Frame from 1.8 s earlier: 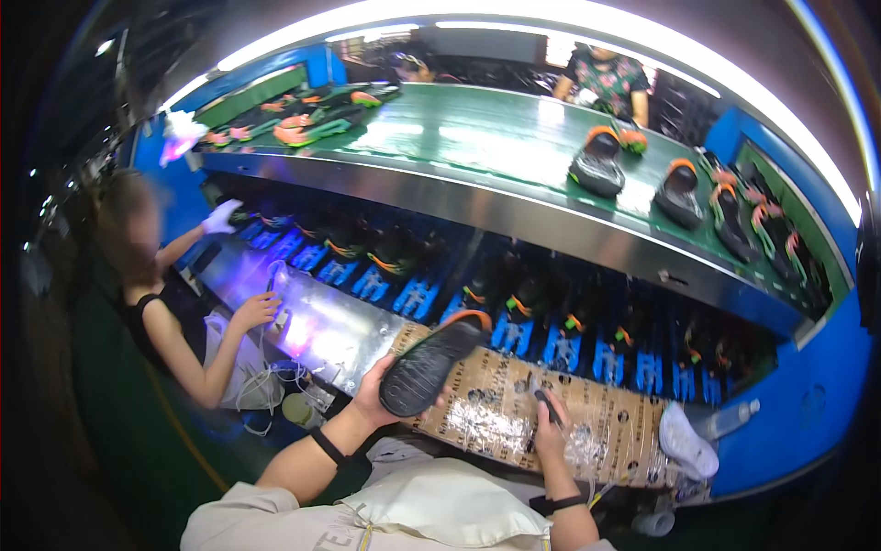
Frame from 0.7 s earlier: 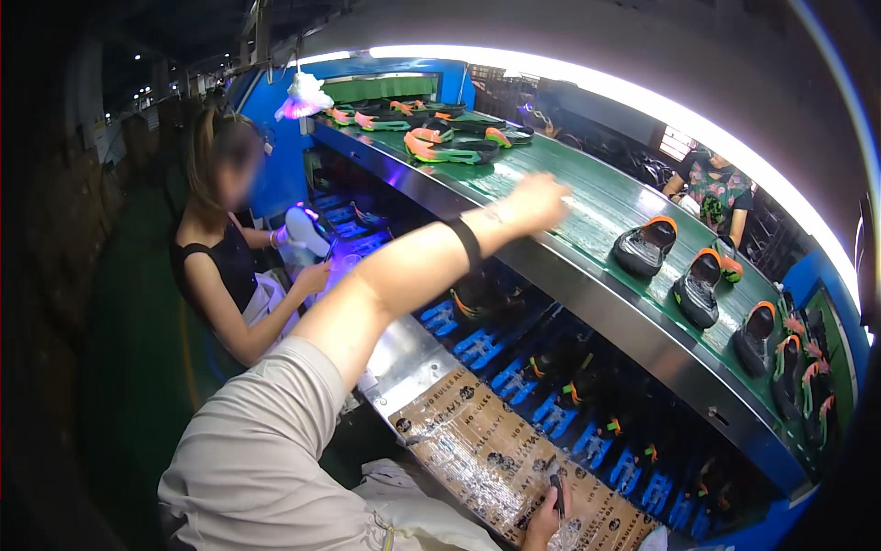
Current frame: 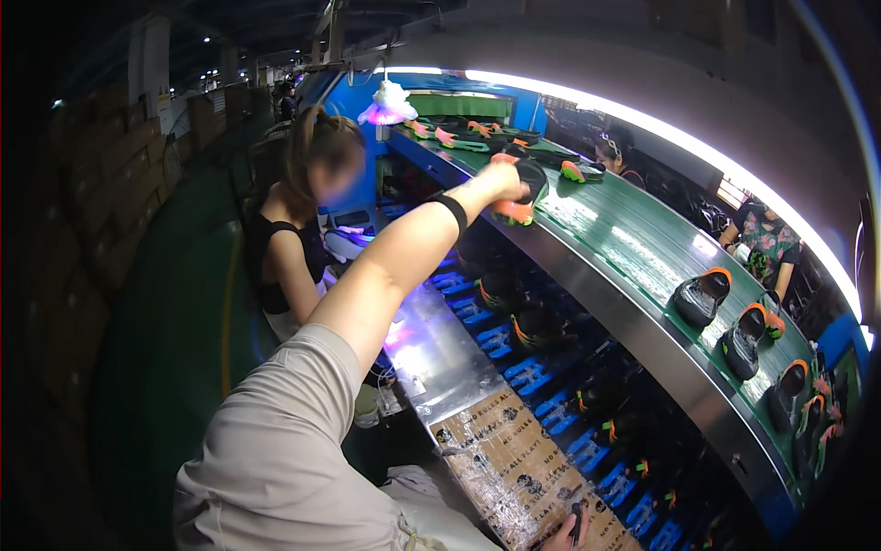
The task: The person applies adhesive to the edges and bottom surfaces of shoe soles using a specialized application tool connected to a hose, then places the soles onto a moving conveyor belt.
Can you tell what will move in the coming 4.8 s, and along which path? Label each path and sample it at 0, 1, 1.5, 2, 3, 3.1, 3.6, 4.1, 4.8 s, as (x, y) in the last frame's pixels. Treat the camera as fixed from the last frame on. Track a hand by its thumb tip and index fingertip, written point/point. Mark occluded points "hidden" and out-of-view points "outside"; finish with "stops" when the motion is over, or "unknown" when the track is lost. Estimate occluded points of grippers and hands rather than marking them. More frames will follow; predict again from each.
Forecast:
black shoe sole with orange heel: (520, 189) (520, 461) (530, 471) (533, 476) (545, 419) (542, 412) (552, 389) (579, 421) (566, 420)
glue brush with hose: (575, 521) (562, 482) (553, 469) (578, 463) (510, 483) (523, 479) (527, 491) (533, 484) (528, 480)
left hand: (526, 190)/(507, 188) (505, 422)/(543, 447) (522, 435)/(555, 455) (519, 434)/(555, 454) (517, 374)/(566, 409) (516, 366)/(563, 404) (518, 331)/(581, 380) (615, 383)/(621, 418) (617, 400)/(589, 429)
right hand: (575, 513)/(580, 503) (555, 481)/(560, 471) (544, 464)/(552, 454) (562, 459)/(574, 448) (503, 485)/(509, 469) (508, 484)/(519, 467) (515, 493)/(520, 476) (524, 485)/(530, 463) (519, 491)/(520, 470)

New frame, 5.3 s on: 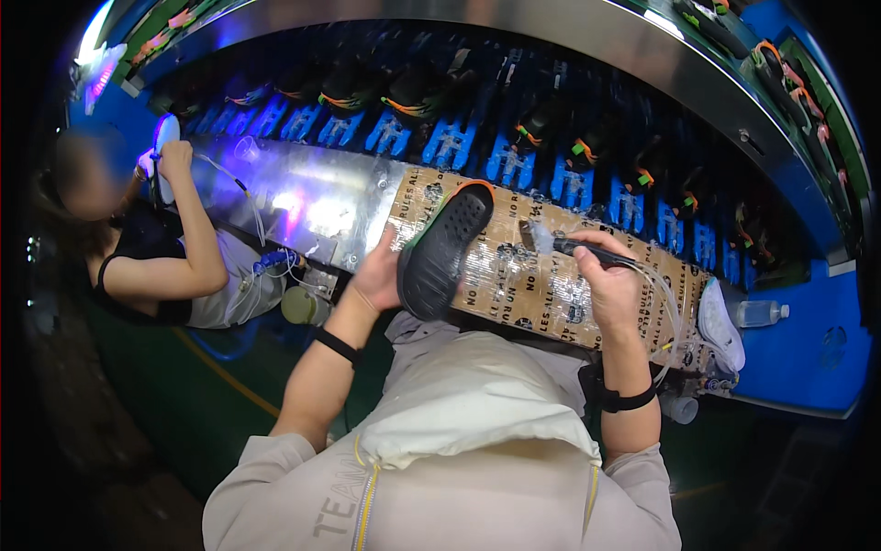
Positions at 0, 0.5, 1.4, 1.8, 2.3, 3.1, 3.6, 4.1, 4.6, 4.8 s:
black shoe sole with orange heel: (445, 249) (491, 246) (485, 226) (476, 208) (454, 170) (454, 110) (564, 154) (562, 186) (522, 213) (497, 209)
glue brush with hose: (578, 248) (538, 209) (516, 207) (497, 249) (488, 269) (517, 295) (537, 279) (543, 282) (559, 223) (533, 295)
left hand: (387, 220)/(451, 237) (459, 247)/(505, 245) (444, 223)/(507, 214) (430, 210)/(504, 202) (407, 185)/(490, 171) (377, 117)/(511, 123) (482, 124)/(532, 141) (525, 144)/(551, 166) (479, 184)/(531, 198) (468, 195)/(522, 210)
right hand: (573, 250)/(570, 237) (522, 206)/(524, 191) (512, 215)/(513, 189) (494, 249)/(491, 224) (482, 285)/(471, 264) (509, 323)/(496, 294) (533, 306)/(519, 275) (541, 303)/(528, 273) (559, 236)/(548, 205) (528, 303)/(518, 274)

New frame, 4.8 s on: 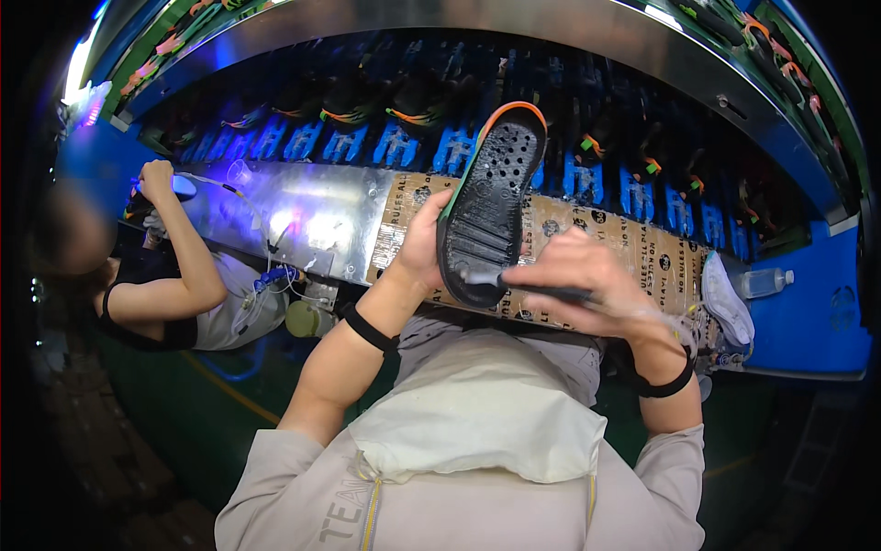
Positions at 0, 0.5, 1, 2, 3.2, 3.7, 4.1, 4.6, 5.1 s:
black shoe sole with orange heel: (490, 205) (484, 199) (462, 208) outside stops
black shoe sole with orange heel: hidden hidden hidden outside outside outside outside (416, 245) (449, 258)
glue brush with hose: (530, 285) (561, 237) (584, 248) (572, 254) (567, 261) (576, 255) (565, 240) (514, 237) (463, 208)
left hand: (459, 193)/(514, 203) (457, 209)/(488, 191) (432, 214)/(465, 201) outside outside outside outside (367, 225)/(421, 206) (395, 228)/(456, 212)
right hand: (527, 295)/(513, 265) (556, 246)/(548, 232) (579, 252)/(577, 239) (566, 255)/(569, 240) (564, 268)/(569, 249) (573, 256)/(574, 243) (560, 244)/(562, 230) (503, 241)/(500, 224) (445, 212)/(443, 195)

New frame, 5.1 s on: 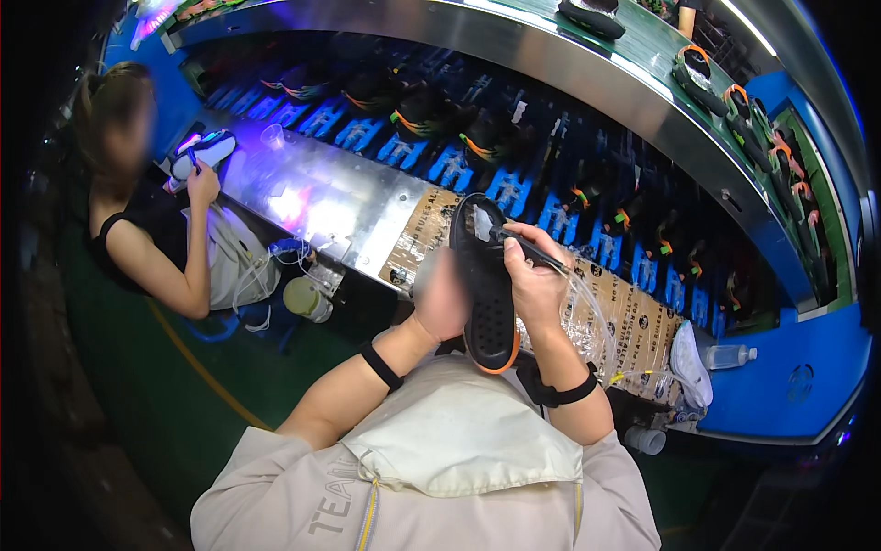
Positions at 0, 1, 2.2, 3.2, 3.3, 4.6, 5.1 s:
black shoe sole with orange heel: (485, 284) (479, 285) (429, 182) (535, 218) (536, 218) (454, 264) (454, 262)
glue brush with hose: (520, 244) (521, 247) (470, 323) (494, 269) (492, 275) (487, 234) (500, 229)
left hand: (442, 244)/(498, 244) (437, 237)/(494, 240) (354, 139)/(467, 142) (576, 176)/(539, 208) (575, 179)/(538, 209) (423, 258)/(468, 257) (420, 250)/(473, 248)
right hand: (505, 243)/(505, 228) (500, 266)/(498, 244) (472, 341)/(458, 315) (495, 294)/(478, 265) (493, 299)/(474, 272) (474, 235)/(478, 221) (481, 236)/(487, 219)

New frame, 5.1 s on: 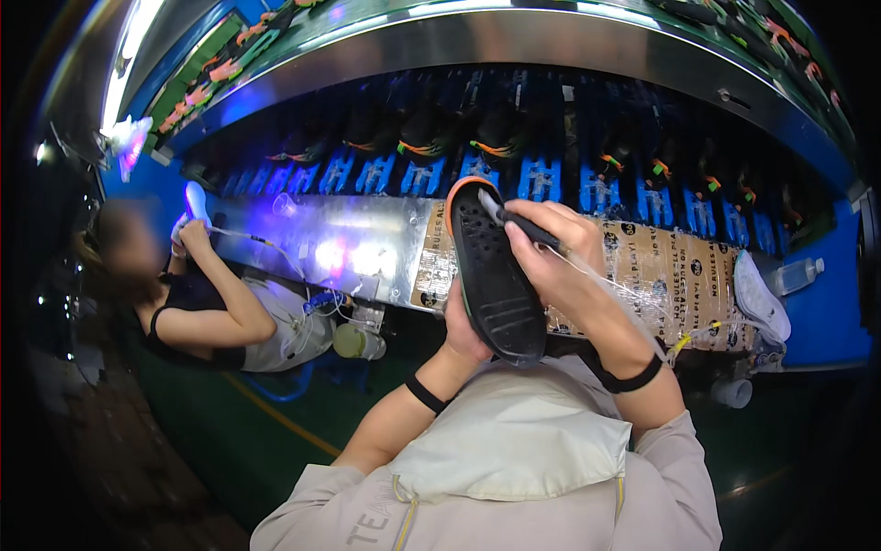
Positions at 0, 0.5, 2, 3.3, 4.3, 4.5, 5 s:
black shoe sole with orange heel: (494, 271) (481, 268) (412, 198) (512, 213) (479, 249) (469, 242) (435, 238)
glue brush with hose: (524, 226) (488, 264) (500, 354) (520, 334) (562, 245) (550, 269) (579, 253)
left hand: (456, 270)/(510, 251) (443, 266)/(495, 246) (357, 216)/(439, 170) (461, 187)/(499, 198) (448, 253)/(488, 240) (441, 248)/(479, 235) (395, 251)/(449, 234)
right hand: (507, 240)/(507, 220) (488, 273)/(476, 254) (495, 362)/(470, 342) (521, 335)/(498, 317) (545, 248)/(540, 241) (543, 271)/(537, 263) (574, 259)/(573, 247)

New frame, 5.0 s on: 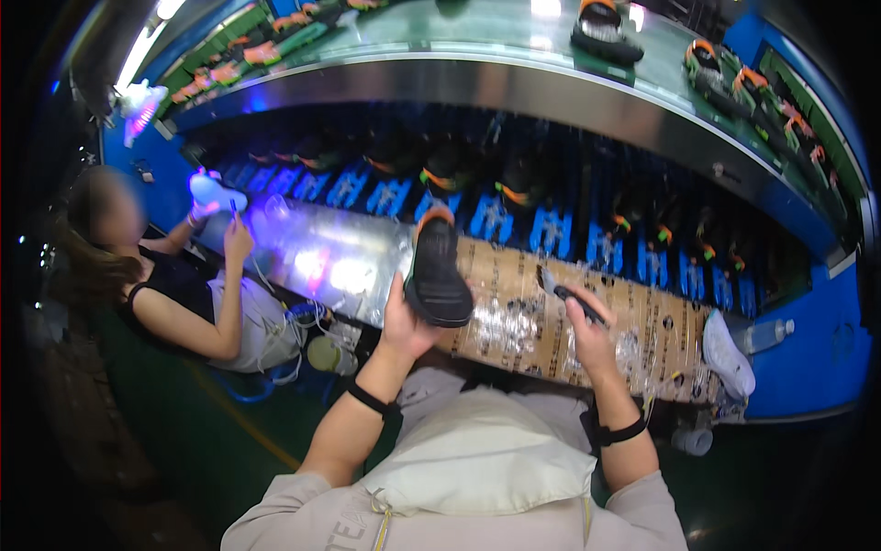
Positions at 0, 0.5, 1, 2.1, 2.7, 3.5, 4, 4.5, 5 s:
black shoe sole with orange heel: (438, 267) (441, 173) (485, 7) (485, 7) (485, 7) (485, 7) (485, 7) hidden hidden
black shoe sole with orange heel: hidden (281, 22) (281, 22) (299, 42) (330, 120) (476, 320) (480, 316) (478, 318) (454, 306)
glue brush with hose: (571, 298) (569, 306) (563, 306) (563, 315) (572, 299) (517, 276) (495, 285) (502, 264) (466, 325)
left hand: (396, 273)/(451, 265) (353, 157)/(458, 158) (443, 38)/(413, 18) (282, 52)/(281, 55) (326, 116)/(339, 108) (428, 290)/(486, 286) (439, 286)/(492, 281) (435, 282)/(489, 274) (413, 272)/(466, 264)
right hand: (567, 303)/(566, 292) (563, 308)/(565, 294) (557, 309)/(560, 294) (557, 320)/(562, 303) (567, 303)/(568, 291) (495, 279)/(492, 268) (479, 290)/(480, 274) (485, 281)/(484, 262) (466, 329)/(455, 309)

